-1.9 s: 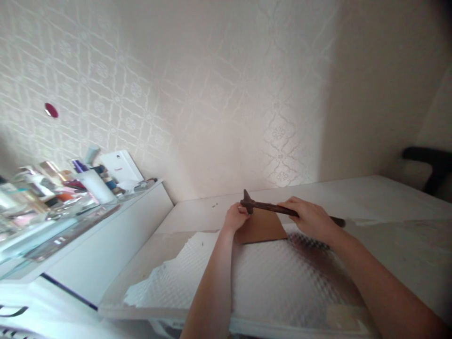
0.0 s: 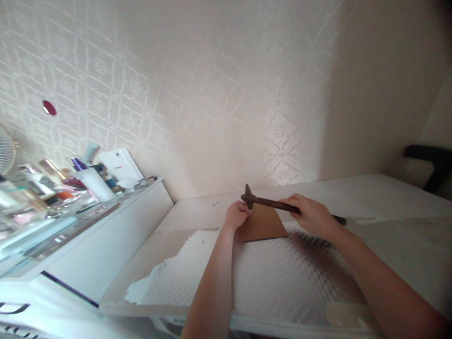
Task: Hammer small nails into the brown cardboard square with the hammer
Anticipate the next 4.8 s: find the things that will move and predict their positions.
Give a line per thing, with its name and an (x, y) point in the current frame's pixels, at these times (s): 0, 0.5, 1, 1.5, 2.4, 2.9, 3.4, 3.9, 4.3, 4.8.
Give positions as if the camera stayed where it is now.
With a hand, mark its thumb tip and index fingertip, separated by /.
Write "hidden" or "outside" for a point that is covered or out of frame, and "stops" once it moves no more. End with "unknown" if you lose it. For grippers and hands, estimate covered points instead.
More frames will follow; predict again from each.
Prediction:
dark wooden-handled hammer: (286, 206) (286, 208) (295, 199) (301, 198) (291, 203) stops
brown cardboard square: (262, 222) (262, 222) (262, 220) (266, 212) (271, 207) stops
left hand: (249, 215)/(250, 208) (248, 215)/(249, 208) (249, 208)/(251, 200) (293, 229)/(279, 215) (275, 222)/(269, 210) stops
right hand: (294, 212)/(275, 204) (294, 212)/(275, 205) (301, 202)/(287, 192) (306, 203)/(296, 192) (298, 207)/(284, 199) stops

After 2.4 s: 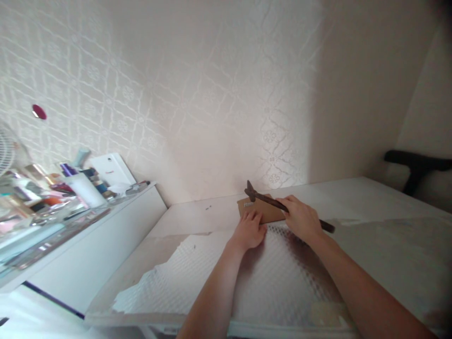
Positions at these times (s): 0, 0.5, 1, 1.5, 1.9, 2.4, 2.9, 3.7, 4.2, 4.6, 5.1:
dark wooden-handled hammer: (281, 206) (280, 207) (281, 207) (280, 206) (280, 206) (279, 206) (273, 209) stops
right hand: (288, 211)/(275, 202) (288, 211)/(274, 203) (289, 211)/(274, 203) (288, 211)/(274, 202) (289, 211)/(274, 202) (288, 211)/(274, 203) (284, 214)/(268, 203) stops

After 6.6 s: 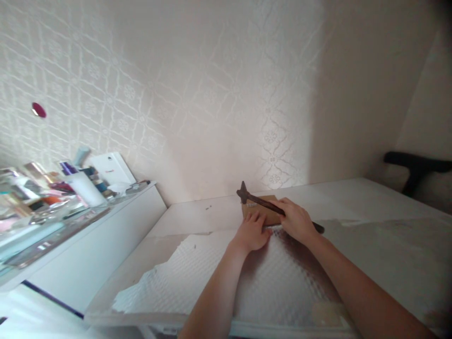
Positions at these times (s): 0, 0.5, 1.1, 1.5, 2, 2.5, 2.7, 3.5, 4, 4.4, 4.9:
dark wooden-handled hammer: (273, 207) (283, 205) stops
right hand: (283, 214)/(267, 203) (291, 210)/(277, 201) stops

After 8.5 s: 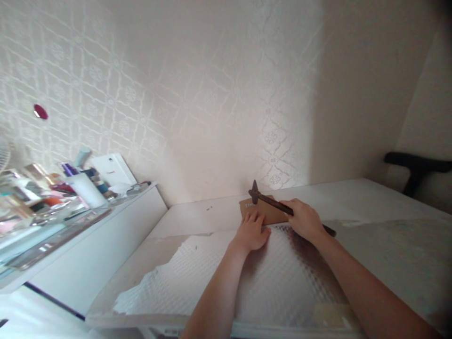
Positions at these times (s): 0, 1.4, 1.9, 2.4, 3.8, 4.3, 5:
dark wooden-handled hammer: (285, 208) (300, 207) (301, 215) stops
brown cardboard square: (263, 211) (264, 211) (264, 214) (262, 214) (256, 221) (255, 224) (256, 225)
left hand: (270, 229)/(262, 215) (267, 224)/(264, 220) (255, 213)/(258, 216) (246, 211)/(250, 212) (241, 202)/(243, 201) (247, 211)/(250, 210) (249, 215)/(252, 213)
right hand: (290, 212)/(279, 203) (300, 207)/(296, 201) unknown

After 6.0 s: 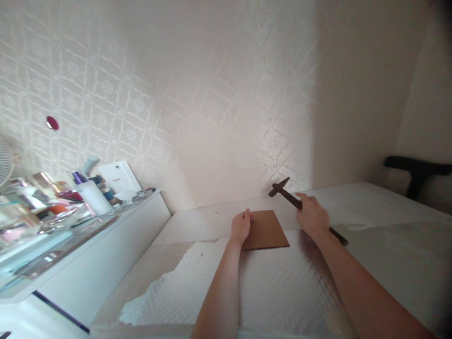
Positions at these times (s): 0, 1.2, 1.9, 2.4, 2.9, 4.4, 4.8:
dark wooden-handled hammer: (301, 206) (291, 208) stops
left hand: (247, 209)/(255, 218) (240, 205)/(249, 211) stops
right hand: (303, 209)/(296, 196) (291, 212)/(275, 206) stops

